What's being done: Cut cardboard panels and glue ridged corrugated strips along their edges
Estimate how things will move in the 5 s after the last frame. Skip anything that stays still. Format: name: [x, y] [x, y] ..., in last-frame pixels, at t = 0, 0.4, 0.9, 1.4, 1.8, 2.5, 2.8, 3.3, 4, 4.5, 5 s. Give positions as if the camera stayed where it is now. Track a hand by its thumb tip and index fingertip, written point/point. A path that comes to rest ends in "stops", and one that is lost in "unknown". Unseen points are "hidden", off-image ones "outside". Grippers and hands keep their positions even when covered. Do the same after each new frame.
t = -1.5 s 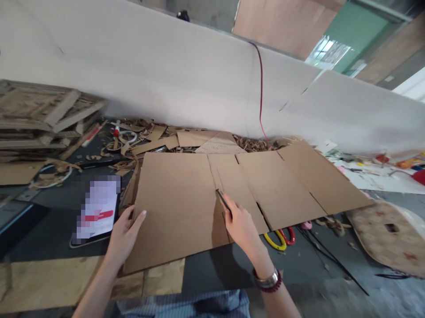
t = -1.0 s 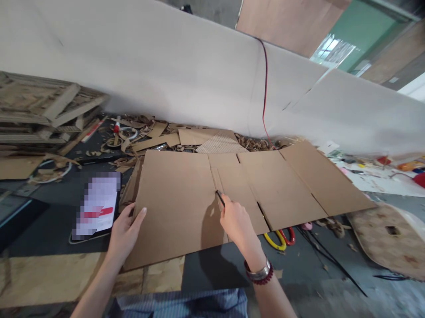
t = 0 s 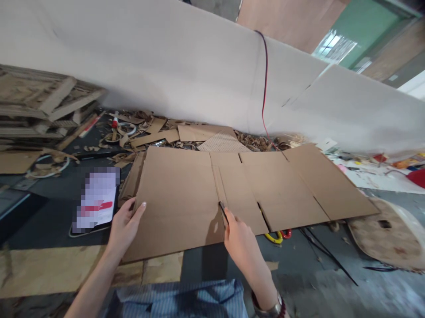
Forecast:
orange and black utility knife: [224, 213] [234, 231] [226, 210] [220, 209] [219, 207] [218, 208] [220, 212] [234, 230] [218, 198] [215, 193] [217, 202]
long creased cardboard sheet: [276, 190] [264, 178] [266, 188] [274, 199] [275, 201] [279, 205] [282, 208] [275, 198] [275, 198] [276, 197] [279, 203]
rectangular cardboard panel: [177, 200] [171, 196] [167, 215] [166, 224] [168, 224] [168, 225] [170, 227] [171, 219] [169, 225] [169, 225] [169, 229]
left hand: [149, 203]/[143, 197] [145, 201]/[139, 196] [133, 222]/[127, 214] [134, 228]/[128, 219] [141, 220]/[141, 211] [144, 213]/[144, 206] [145, 213]/[144, 208] [146, 210]/[144, 204] [144, 213]/[142, 207] [145, 208]/[146, 204] [144, 210]/[146, 206]
right hand: [231, 228]/[225, 210] [239, 237]/[231, 219] [230, 217]/[225, 202] [225, 219]/[220, 204] [226, 216]/[220, 202] [225, 220]/[220, 206] [228, 227]/[221, 210] [237, 235]/[228, 218] [223, 204]/[219, 193] [221, 198]/[216, 195] [224, 209]/[219, 198]

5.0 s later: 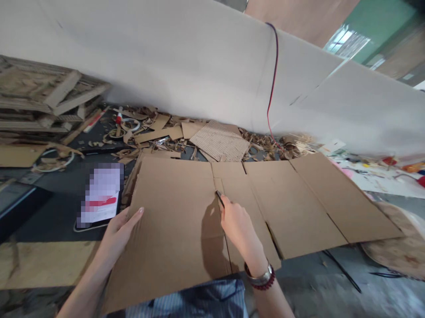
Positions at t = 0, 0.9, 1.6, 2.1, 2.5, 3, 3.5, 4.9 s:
orange and black utility knife: [220, 201] [227, 227] [242, 215] [224, 196] [221, 197] [238, 228] [245, 202] [233, 228]
long creased cardboard sheet: [286, 205] [298, 223] [294, 215] [294, 214] [294, 214] [287, 207] [287, 203] [285, 203]
right hand: [228, 208]/[223, 197] [235, 245]/[230, 223] [245, 222]/[237, 206] [230, 205]/[226, 194] [229, 210]/[224, 199] [243, 235]/[231, 220] [245, 207]/[237, 194] [238, 237]/[230, 222]

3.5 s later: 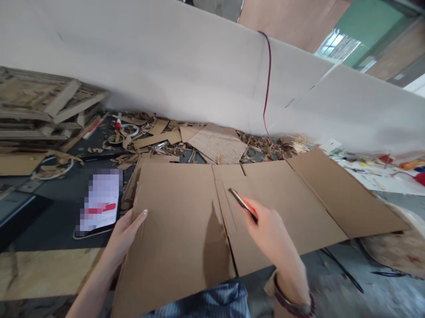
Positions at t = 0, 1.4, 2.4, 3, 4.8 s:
orange and black utility knife: [244, 204] [233, 231] [240, 188] [238, 188] [316, 158]
long creased cardboard sheet: [284, 204] [282, 204] [286, 201] [292, 202] [295, 136]
rectangular cardboard panel: [176, 232] [174, 232] [171, 236] [156, 231] hidden
left hand: [151, 209]/[151, 204] [150, 208]/[151, 205] [151, 214]/[149, 204] [130, 217]/[122, 204] unknown
right hand: [244, 209]/[236, 197] [238, 240]/[229, 225] [240, 200]/[237, 184] [239, 198]/[238, 185] [297, 178]/[297, 163]

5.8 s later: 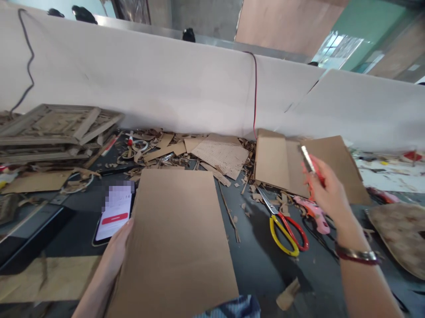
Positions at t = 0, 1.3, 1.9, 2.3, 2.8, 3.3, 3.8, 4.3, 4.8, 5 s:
orange and black utility knife: [311, 165] [248, 218] [228, 198] [228, 197] [227, 197] [227, 194] [227, 192] [226, 190] [227, 194] [228, 196]
rectangular cardboard panel: [176, 243] [197, 232] [191, 227] stops
left hand: [136, 214]/[145, 218] [209, 195]/[213, 186] [213, 211]/[217, 198] unknown
right hand: [310, 174]/[309, 158] [249, 225]/[244, 215] [233, 206]/[230, 194] [231, 205]/[229, 193] [231, 206]/[228, 194] [230, 203]/[227, 190] [231, 198]/[229, 191] [231, 196]/[227, 191] [231, 200]/[228, 192] [231, 202]/[229, 193]

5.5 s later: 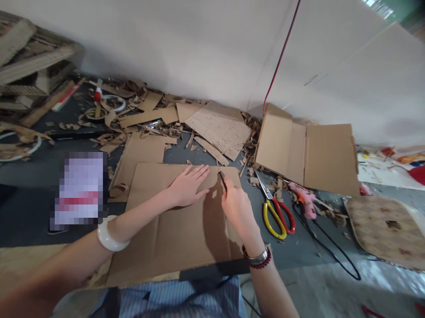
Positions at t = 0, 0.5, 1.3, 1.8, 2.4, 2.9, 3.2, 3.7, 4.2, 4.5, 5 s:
orange and black utility knife: [224, 182] [224, 188] [225, 197] [227, 207] [229, 217] [230, 229] [231, 233] [234, 246] [235, 258] [237, 268] [289, 300]
right hand: [227, 191]/[226, 179] [229, 199]/[227, 184] [231, 210]/[228, 195] [233, 221]/[229, 202] [235, 237]/[231, 215] [238, 251]/[232, 228] [240, 258]/[233, 233] [243, 275]/[235, 248] [248, 293]/[236, 264] [249, 307]/[237, 275] [286, 308]/[279, 274]

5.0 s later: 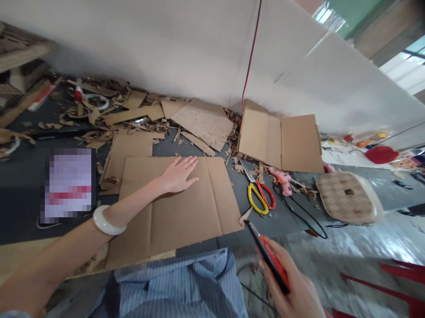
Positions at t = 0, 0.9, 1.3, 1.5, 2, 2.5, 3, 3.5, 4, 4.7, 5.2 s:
orange and black utility knife: [267, 255] [209, 164] [208, 163] [209, 167] [208, 166] [211, 178] [219, 181] [210, 166] [208, 165] [209, 170] [212, 180]
right hand: [265, 261]/[259, 238] [213, 172]/[212, 162] [212, 172]/[212, 162] [212, 174]/[212, 165] [214, 173]/[213, 165] [217, 188]/[216, 176] [222, 189]/[220, 178] [214, 173]/[214, 164] [212, 171]/[212, 163] [213, 177]/[214, 168] [217, 188]/[216, 176]

